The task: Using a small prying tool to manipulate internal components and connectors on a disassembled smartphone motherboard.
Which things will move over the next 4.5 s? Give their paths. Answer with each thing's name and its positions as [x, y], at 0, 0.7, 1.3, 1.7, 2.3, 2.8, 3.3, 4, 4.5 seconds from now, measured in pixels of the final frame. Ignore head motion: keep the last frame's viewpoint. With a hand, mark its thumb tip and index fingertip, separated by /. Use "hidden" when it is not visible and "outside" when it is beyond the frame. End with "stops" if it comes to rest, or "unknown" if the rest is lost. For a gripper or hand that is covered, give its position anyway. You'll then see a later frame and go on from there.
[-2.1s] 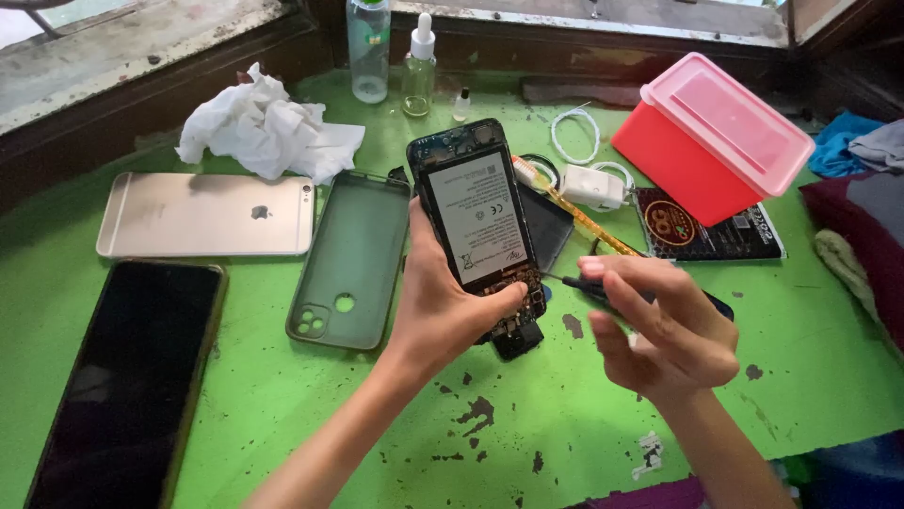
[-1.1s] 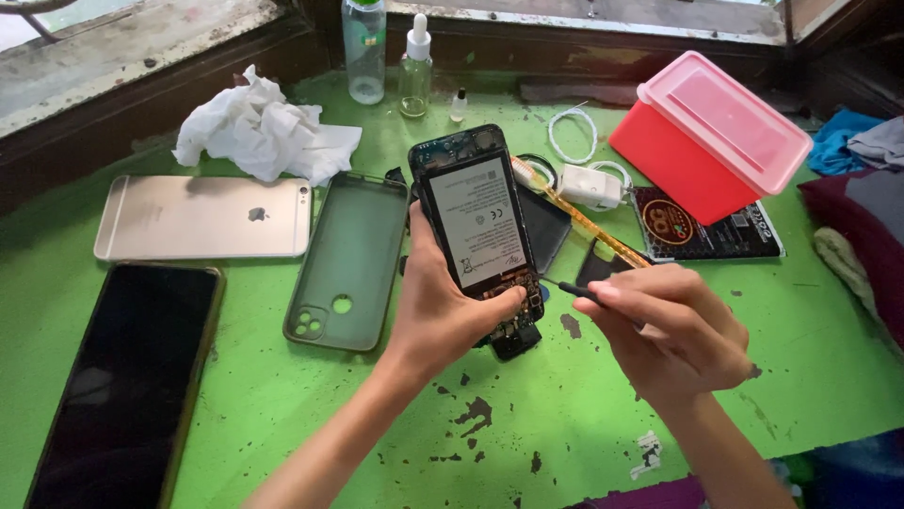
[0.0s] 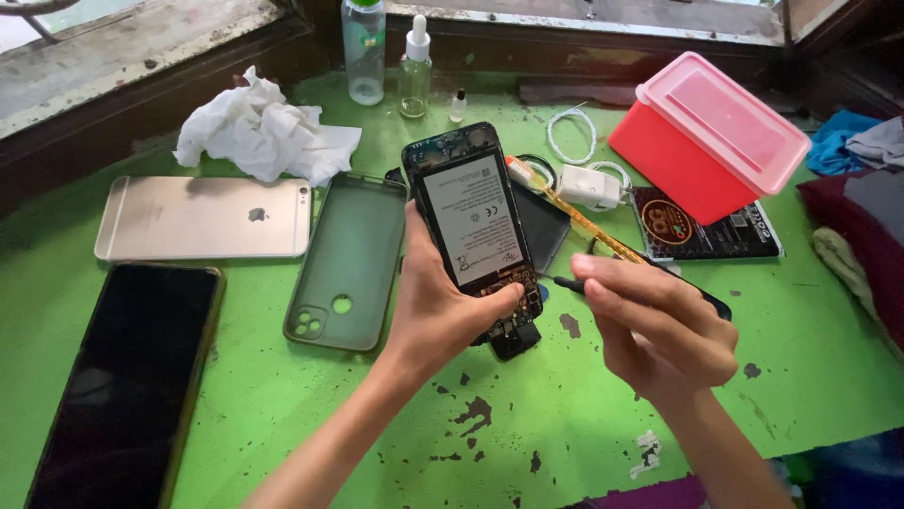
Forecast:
small black screwdriver: [582, 288] [581, 289] [590, 288] [582, 289] [601, 294] [581, 287] [593, 296] stops
right hand: [590, 290]/[582, 294] [589, 291]/[586, 294] [593, 303]/[592, 284] [575, 298]/[599, 287] [577, 298]/[633, 278] [584, 286]/[587, 291] [577, 300]/[605, 298] stops

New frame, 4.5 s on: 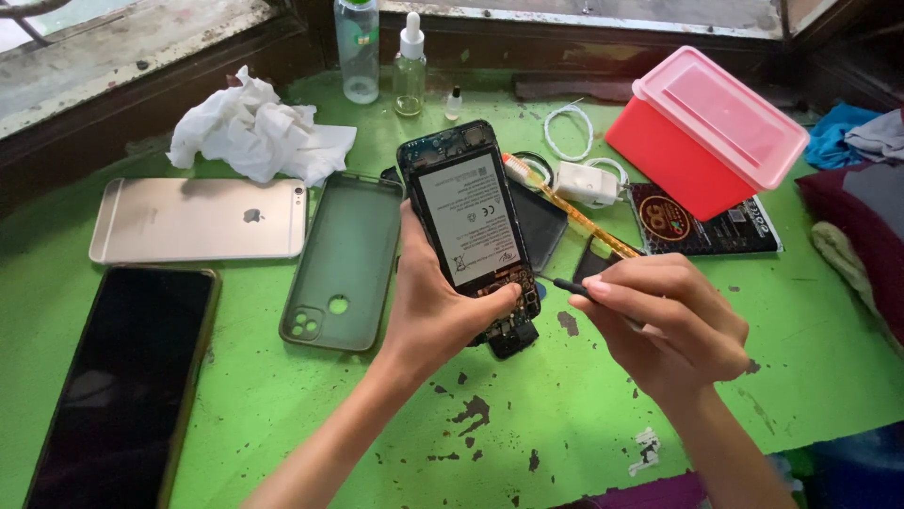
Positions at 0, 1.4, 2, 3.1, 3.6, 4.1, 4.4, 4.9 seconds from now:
right hand: [574, 295]/[597, 291] [580, 297]/[613, 279] [587, 315]/[605, 297] [563, 309]/[603, 297] [588, 289]/[599, 274] [580, 296]/[594, 287] [579, 295]/[602, 289] [573, 298]/[614, 294]

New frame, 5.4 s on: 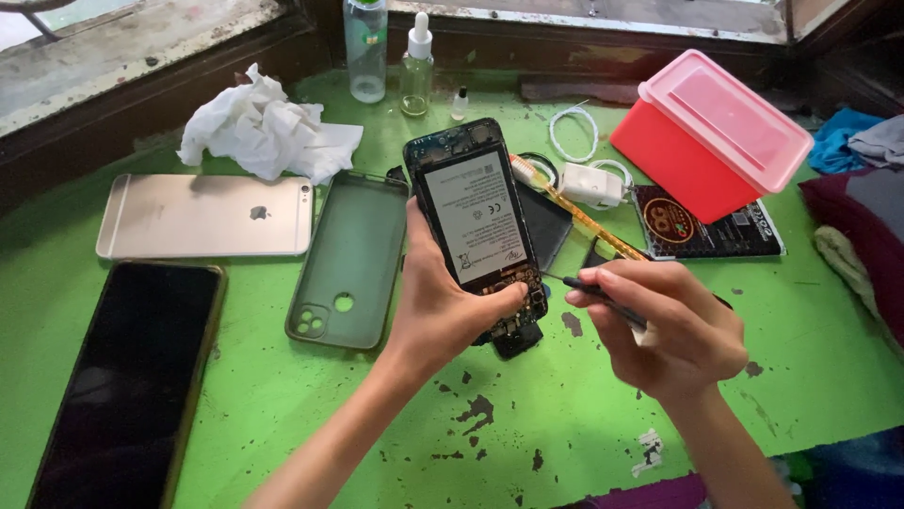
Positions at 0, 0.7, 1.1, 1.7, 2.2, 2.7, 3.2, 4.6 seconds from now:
right hand: [590, 302]/[600, 285] [581, 298]/[605, 293] [587, 298]/[613, 290] [582, 308]/[626, 299] [594, 311]/[605, 293] [593, 296]/[615, 294] [587, 298]/[633, 287] [583, 317]/[612, 300]

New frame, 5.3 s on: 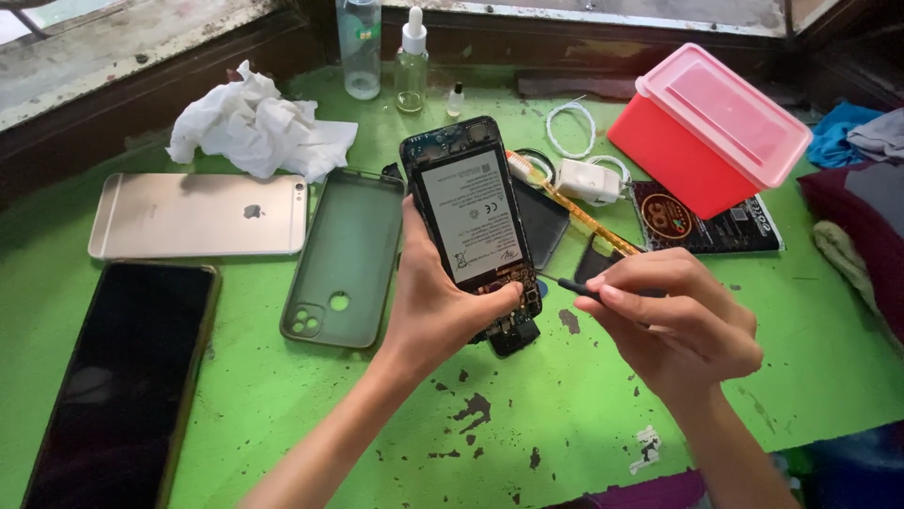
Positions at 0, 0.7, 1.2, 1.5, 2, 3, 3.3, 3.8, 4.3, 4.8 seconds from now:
disassembled smartphone: [470, 223] [455, 211] [453, 207] [457, 201] [456, 212] [478, 229] stops
small black screwdriver: [588, 291] hidden hidden hidden hidden [632, 260] [614, 272] [603, 272] [587, 278] [584, 277]
left hand: [521, 281]/[465, 209] [519, 261]/[440, 179] [516, 266]/[438, 175] [531, 276]/[442, 173] [515, 282]/[437, 180] [521, 304]/[463, 194] [526, 310]/[471, 208] [528, 309]/[469, 200] [529, 313]/[470, 204] [523, 307]/[468, 205]
right hand: [582, 300]/[604, 300] [597, 250]/[568, 245] [531, 301]/[542, 278] [535, 289]/[543, 265] [531, 297]/[541, 272] [631, 259]/[657, 245] [595, 279]/[618, 265] [587, 277]/[612, 267] [571, 287]/[595, 279] [575, 286]/[593, 273]

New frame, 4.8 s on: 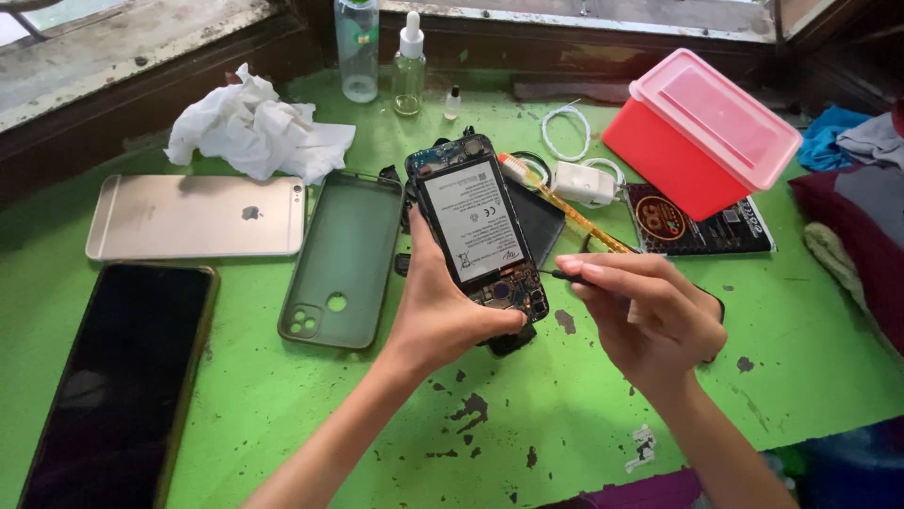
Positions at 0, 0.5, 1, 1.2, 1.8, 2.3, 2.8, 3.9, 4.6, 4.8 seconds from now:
disassembled smartphone: [477, 232] [478, 233] [468, 225] [451, 217] [440, 213] [437, 209] [446, 207] [455, 206] [441, 200] [441, 200]
small black screwdriver: [579, 277] [583, 277] [671, 233] [666, 242] [655, 261] hidden hidden hidden hidden hidden
left hand: [520, 307]/[465, 207] [519, 310]/[466, 205] [512, 299]/[452, 190] [501, 285]/[430, 183] [491, 292]/[426, 186] [499, 290]/[408, 176] [505, 266]/[428, 181] [512, 284]/[437, 171] [492, 272]/[425, 168] [494, 273]/[426, 168]
right hand: [570, 286]/[588, 273] [569, 284]/[594, 275] [708, 217]/[721, 224] [739, 169]/[750, 154] [616, 271]/[617, 265] [611, 279]/[617, 276] [608, 280]/[617, 277] [612, 276]/[616, 265] [609, 284]/[611, 275] [609, 285]/[611, 277]

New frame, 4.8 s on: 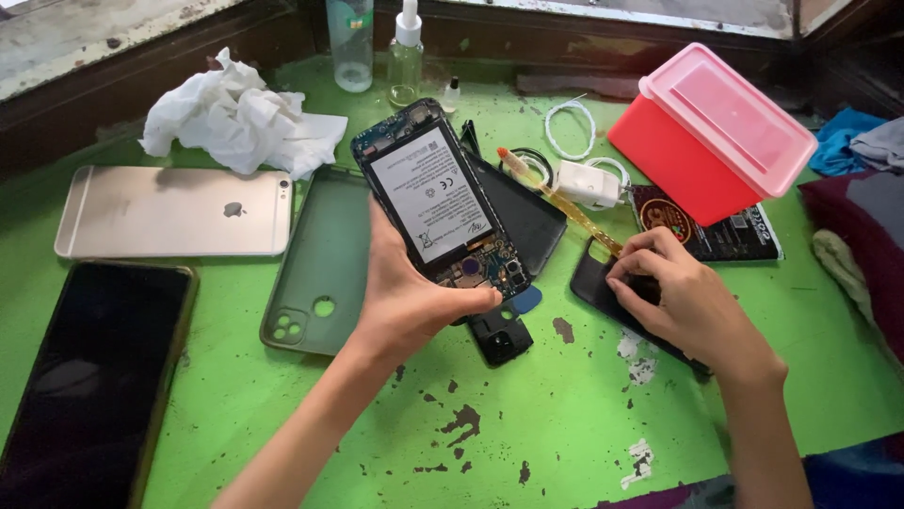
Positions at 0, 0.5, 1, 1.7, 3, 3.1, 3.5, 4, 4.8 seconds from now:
disassembled smartphone: [439, 204] [454, 207] [459, 214] stops
left hand: [494, 283]/[424, 168] [515, 296]/[437, 177] [442, 220]/[438, 174] [453, 228]/[448, 176] [530, 301]/[415, 169] [530, 302]/[416, 168] [523, 305]/[420, 171] [515, 302]/[431, 172] [504, 297]/[426, 171]
right hand: [613, 292]/[614, 284] [614, 294]/[613, 288] [613, 292]/[612, 281] [620, 280]/[618, 269] [539, 274]/[544, 276] [537, 275]/[543, 277] [539, 276]/[544, 280] [543, 287]/[545, 287] [536, 289]/[540, 281]

